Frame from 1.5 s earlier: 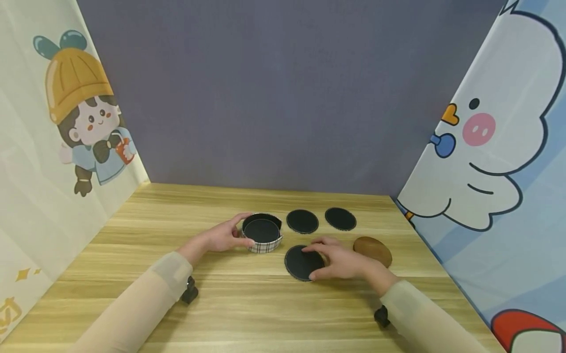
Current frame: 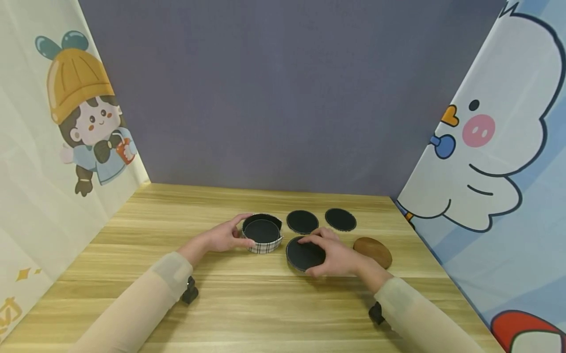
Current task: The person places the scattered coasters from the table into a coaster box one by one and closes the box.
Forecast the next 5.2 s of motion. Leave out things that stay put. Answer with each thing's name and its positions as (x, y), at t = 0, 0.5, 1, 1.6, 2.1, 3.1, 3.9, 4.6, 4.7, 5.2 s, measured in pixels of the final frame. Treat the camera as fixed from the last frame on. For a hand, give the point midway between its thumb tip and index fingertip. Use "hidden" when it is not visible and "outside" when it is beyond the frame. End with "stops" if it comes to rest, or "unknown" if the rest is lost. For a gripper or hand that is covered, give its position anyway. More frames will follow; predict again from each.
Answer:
black round coaster: (306, 254) (304, 243) (295, 233) (278, 228) (267, 228) (262, 229) stops
right hand: (304, 260) (302, 247) (292, 237) (276, 229) (265, 229) (261, 231) (263, 232) (298, 224) (301, 224) (302, 227)

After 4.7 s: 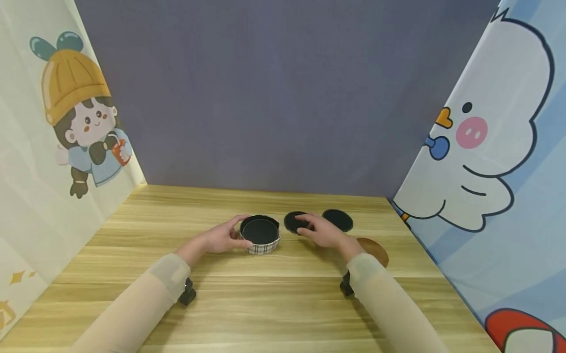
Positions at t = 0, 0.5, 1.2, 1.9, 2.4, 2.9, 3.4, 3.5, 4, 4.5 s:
black round coaster: (299, 223) (300, 223) (301, 232) (305, 248) (307, 260) (306, 262) (303, 262) (304, 262) (303, 263) (303, 258)
right hand: (298, 225) (299, 228) (302, 240) (305, 259) (302, 271) (305, 273) (302, 271) (303, 270) (302, 268) (303, 263)

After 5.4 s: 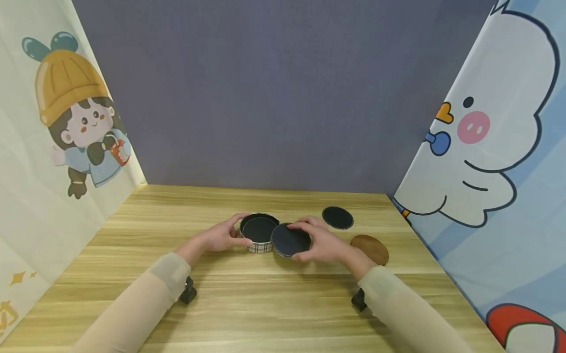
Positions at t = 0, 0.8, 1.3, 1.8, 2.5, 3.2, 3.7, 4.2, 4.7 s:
black round coaster: (291, 240) (272, 228) (263, 227) stops
black round coaster: (338, 218) (338, 218) (338, 218) (338, 218) (338, 218) (338, 218) (338, 217) (335, 219) (325, 230)
right hand: (292, 244) (272, 229) (264, 229) (263, 229) (265, 231) (308, 218) (337, 219) (337, 225) (327, 236)

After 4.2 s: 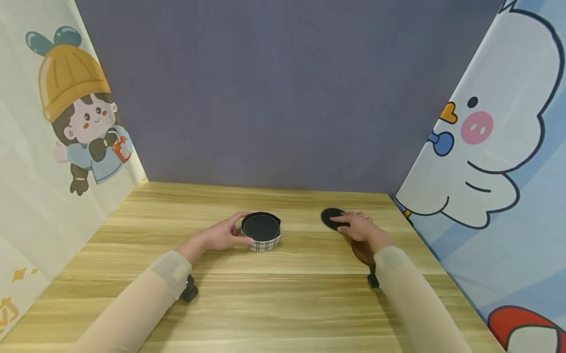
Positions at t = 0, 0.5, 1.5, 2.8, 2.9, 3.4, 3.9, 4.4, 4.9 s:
black round coaster: (336, 219) (325, 229) (311, 249) (309, 248) (309, 248) (306, 239) (296, 234) (280, 229) (267, 226)
right hand: (338, 224) (327, 235) (313, 259) (308, 253) (308, 252) (304, 243) (294, 239) (278, 231) (266, 227)

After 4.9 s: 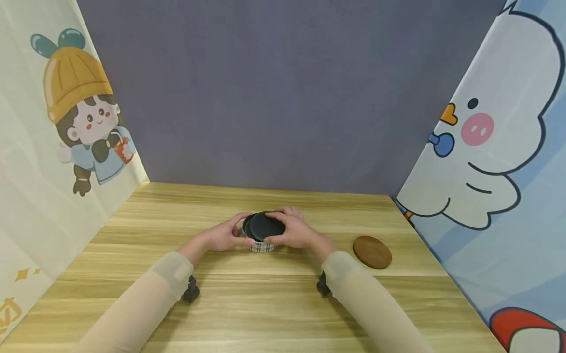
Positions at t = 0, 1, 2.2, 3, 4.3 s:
right hand: (267, 228) (263, 230) (293, 233) (338, 242) (370, 252)

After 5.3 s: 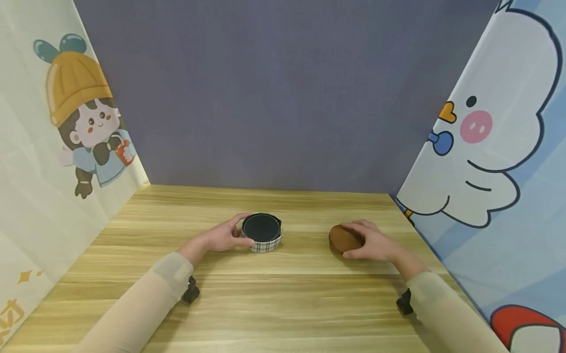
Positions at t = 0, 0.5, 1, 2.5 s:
brown round coaster: (348, 240) (326, 237) (302, 231) (262, 227)
right hand: (346, 240) (324, 237) (300, 231) (260, 225)

